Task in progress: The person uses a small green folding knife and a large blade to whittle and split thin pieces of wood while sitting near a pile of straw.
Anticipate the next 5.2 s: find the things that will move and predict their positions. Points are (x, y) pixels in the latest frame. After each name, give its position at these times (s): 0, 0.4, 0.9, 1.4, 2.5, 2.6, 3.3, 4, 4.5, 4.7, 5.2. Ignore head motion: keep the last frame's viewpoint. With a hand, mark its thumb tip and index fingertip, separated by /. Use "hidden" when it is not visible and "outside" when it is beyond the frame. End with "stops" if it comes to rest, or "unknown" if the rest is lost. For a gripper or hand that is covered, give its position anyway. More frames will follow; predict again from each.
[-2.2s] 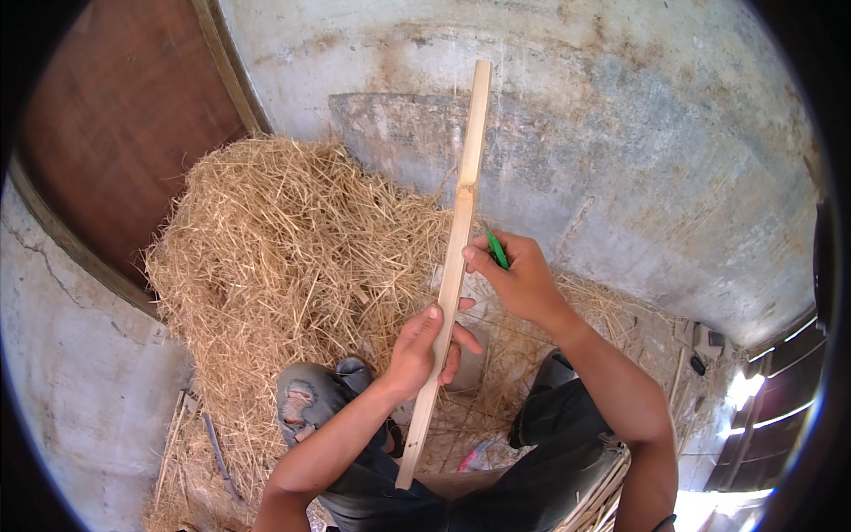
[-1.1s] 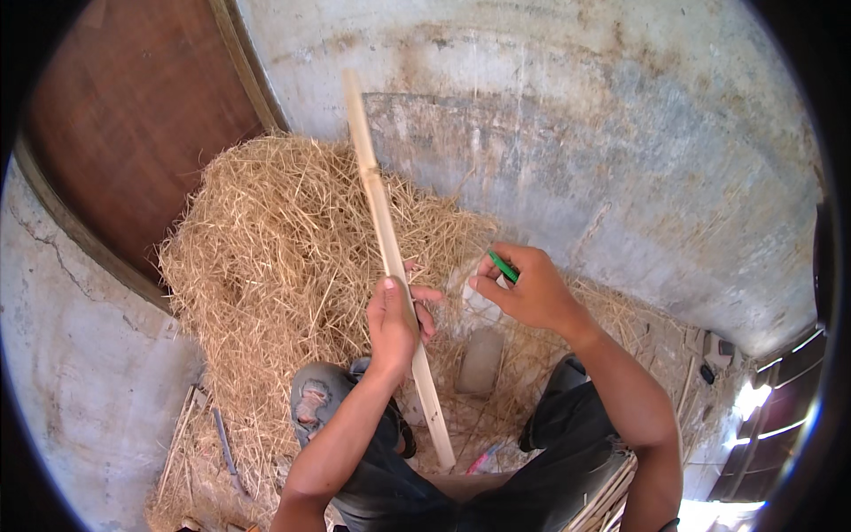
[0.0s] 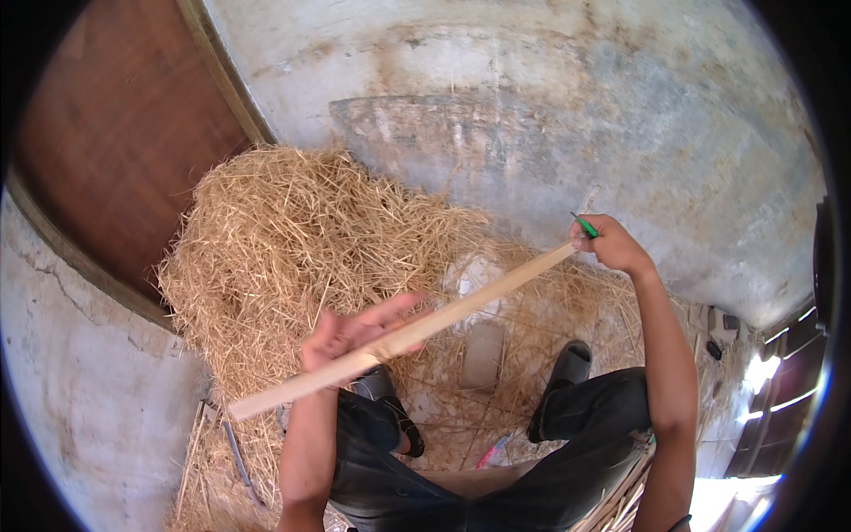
flat bamboo strip: (432, 323) (477, 315) (447, 285) (445, 291) (480, 346) (486, 352) (466, 300) (467, 342) (468, 381) (451, 359) (464, 303)
small green knife: (586, 227) (605, 201) (491, 282) (453, 328) (603, 190) (609, 222) (473, 340) (536, 251) (625, 218) (577, 226) (477, 316)
left hand: (328, 310)/(413, 296) (441, 376)/(462, 325) (440, 344)/(442, 292) (448, 344)/(454, 299) (443, 415)/(464, 396) (445, 415)/(466, 399) (458, 365)/(471, 339) (446, 409)/(465, 380) (404, 474)/(425, 448) (419, 447)/(436, 413) (454, 351)/(462, 317)
right hand: (576, 244)/(577, 239) (592, 209)/(597, 202) (488, 297)/(488, 276) (449, 341)/(472, 337) (598, 189)/(594, 199) (608, 217)/(616, 232) (466, 353)/(483, 347) (529, 248)/(536, 254) (619, 217)/(621, 242) (568, 231)/(566, 235) (473, 324)/(491, 327)

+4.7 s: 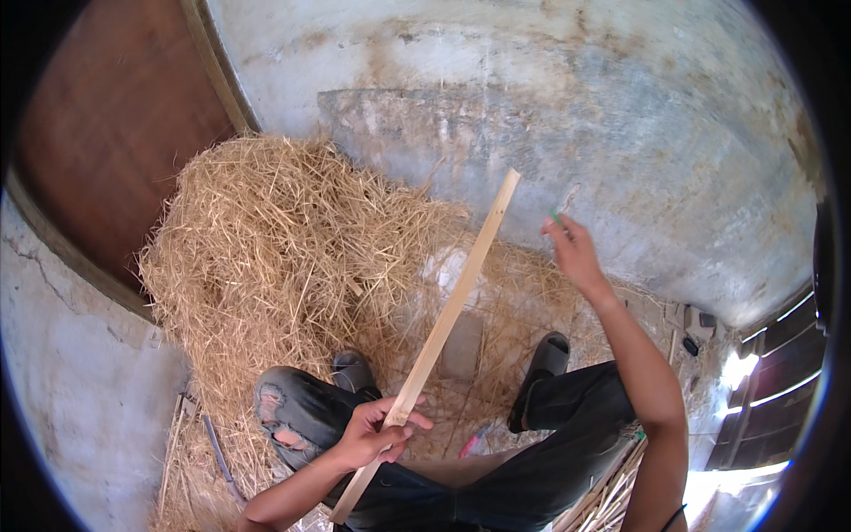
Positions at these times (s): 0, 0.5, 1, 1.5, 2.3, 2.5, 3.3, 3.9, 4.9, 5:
flat bamboo strip: (436, 343) (450, 288) (447, 308) (482, 365) (434, 285) (435, 277) (439, 276) (427, 280) (445, 291) (448, 286)
small green knife: (557, 219) (462, 301) (482, 276) (488, 272) (501, 263) (477, 297) (448, 328) (446, 311) (527, 256) (488, 298)
left hand: (406, 432)/(421, 398) (441, 333)/(447, 301) (437, 352)/(444, 322) (409, 444)/(427, 406) (430, 339)/(438, 308) (442, 339)/(441, 307) (433, 342)/(439, 307) (423, 337)/(434, 305) (435, 368)/(440, 336) (438, 362)/(443, 331)
right hand: (548, 223)/(546, 228) (459, 307)/(475, 312) (474, 283)/(488, 287) (592, 215)/(596, 237) (494, 270)/(502, 279) (471, 306)/(486, 313) (447, 340)/(455, 342) (441, 322)/(457, 314) (520, 259)/(524, 267) (484, 303)/(491, 307)

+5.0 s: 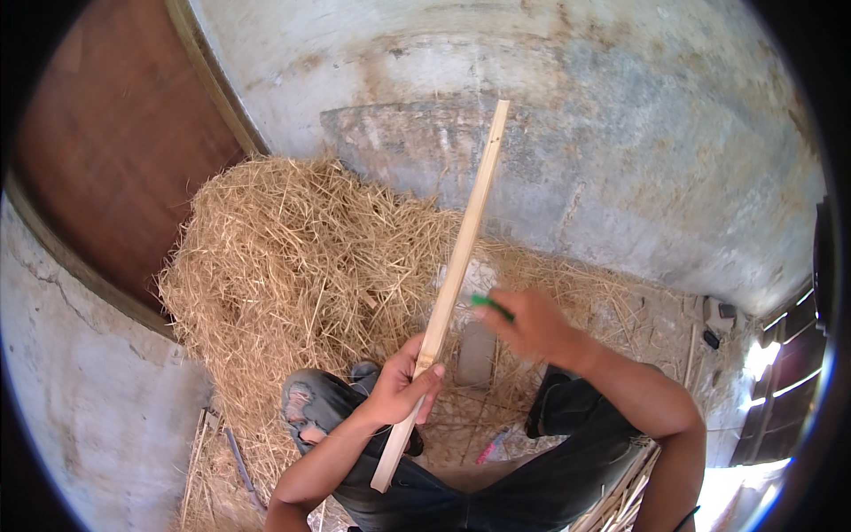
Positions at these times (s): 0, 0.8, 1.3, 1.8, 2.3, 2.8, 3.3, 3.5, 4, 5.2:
flat bamboo strip: (448, 295) (458, 362) (462, 402) (485, 350) (476, 361) (449, 355) (435, 350) (436, 355) (446, 387) (439, 390)
small green knife: (488, 305) (539, 237) (639, 235) (585, 215) (553, 241) (513, 262) (487, 272) (485, 270) (596, 200) (580, 222)
left hand: (440, 369)/(445, 339) (435, 435)/(446, 400) (400, 501)/(415, 474) (424, 467)/(440, 436) (456, 403)/(467, 389) (450, 355)/(464, 350) (439, 358)/(451, 349) (440, 360)/(452, 352) (454, 394)/(466, 390) (455, 383)/(460, 375)
right hand: (482, 311)/(493, 314) (531, 241)/(546, 254) (643, 222)/(644, 245) (566, 208)/(564, 225) (529, 248)/(535, 262) (509, 269)/(519, 288) (476, 280)/(495, 292) (476, 280)/(496, 289) (589, 199)/(594, 221) (568, 226)/(572, 249)

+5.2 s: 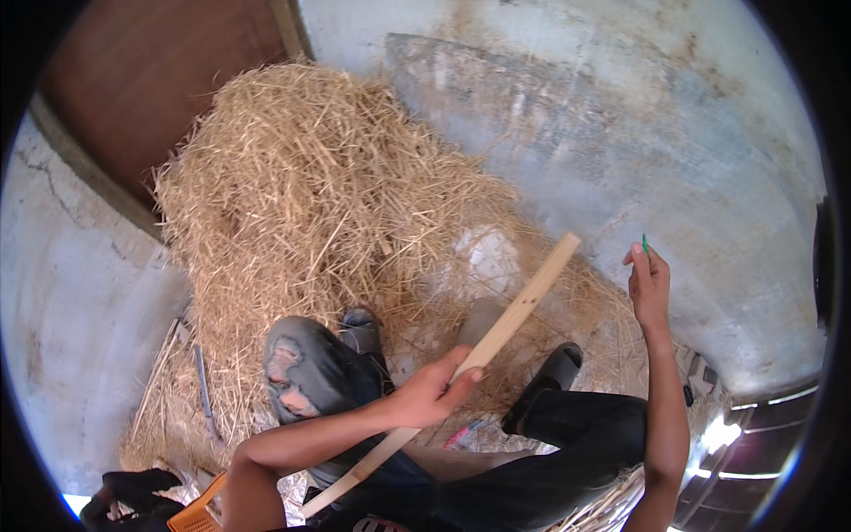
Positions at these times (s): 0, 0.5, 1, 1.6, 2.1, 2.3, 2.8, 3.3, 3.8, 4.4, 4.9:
flat bamboo strip: (456, 379) (491, 370) (608, 341) (642, 311) (703, 458) (691, 467) (730, 425) (638, 304) (552, 303) (525, 277) (498, 264)
small green knife: (645, 247) (624, 229) (727, 291) (757, 410) (754, 482) (752, 469) hidden (727, 290) (608, 282) (655, 266) (624, 506)
machete with long dark blade: (205, 390) (205, 390) (205, 390) (205, 390) (215, 391) (203, 393) (216, 395) (183, 396) (186, 194) (566, 138) (466, 144)
left hand: (477, 376)/(481, 367) (493, 380)/(498, 360) (460, 407)/(476, 373) (217, 297)/(215, 287) (219, 430)/(206, 433) (221, 432)/(207, 433) (234, 431)/(229, 437) (225, 436)/(223, 433) (284, 283)/(283, 272) (537, 269)/(528, 273) (510, 255)/(494, 260)
right hand: (633, 247)/(626, 269) (604, 222)/(601, 243) (736, 262)/(724, 251) (747, 381)/(747, 377) (757, 462)/(758, 459) (762, 454)/(763, 453) unknown

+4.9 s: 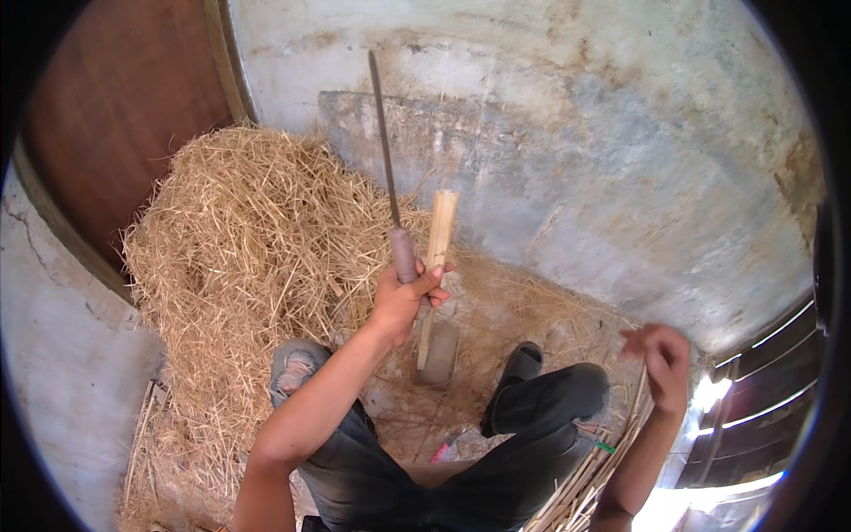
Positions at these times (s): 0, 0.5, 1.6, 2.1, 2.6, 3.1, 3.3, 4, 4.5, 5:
flat bamboo strip: (433, 275) (419, 285) (406, 295) (394, 291) (390, 293) (389, 292) (399, 291) stops
machete with long dark blade: (390, 180) (367, 185) (343, 206) (322, 213) (324, 207) (324, 206) (336, 203) stops
left hand: (442, 266)/(430, 273) (421, 268)/(413, 278) (403, 278)/(396, 285) (392, 279)/(394, 281) (397, 280)/(402, 280) stops
right hand: (654, 365)/(643, 357) (621, 323)/(598, 343) (684, 413)/(645, 413) outside outside outside outside (634, 374)/(570, 423) (619, 343)/(578, 398) (626, 355)/(585, 430)

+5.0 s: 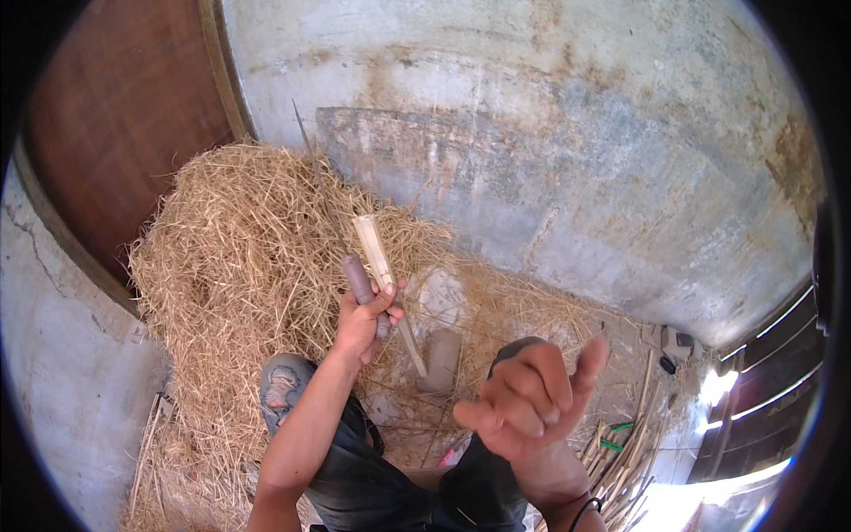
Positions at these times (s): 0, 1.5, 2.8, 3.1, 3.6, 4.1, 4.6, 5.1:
right hand: (608, 338)/(574, 412) (469, 383)/(505, 363) (617, 463)/(583, 464) (684, 523)/outside outside outside (613, 405)/(555, 435) (600, 372)/(560, 399)

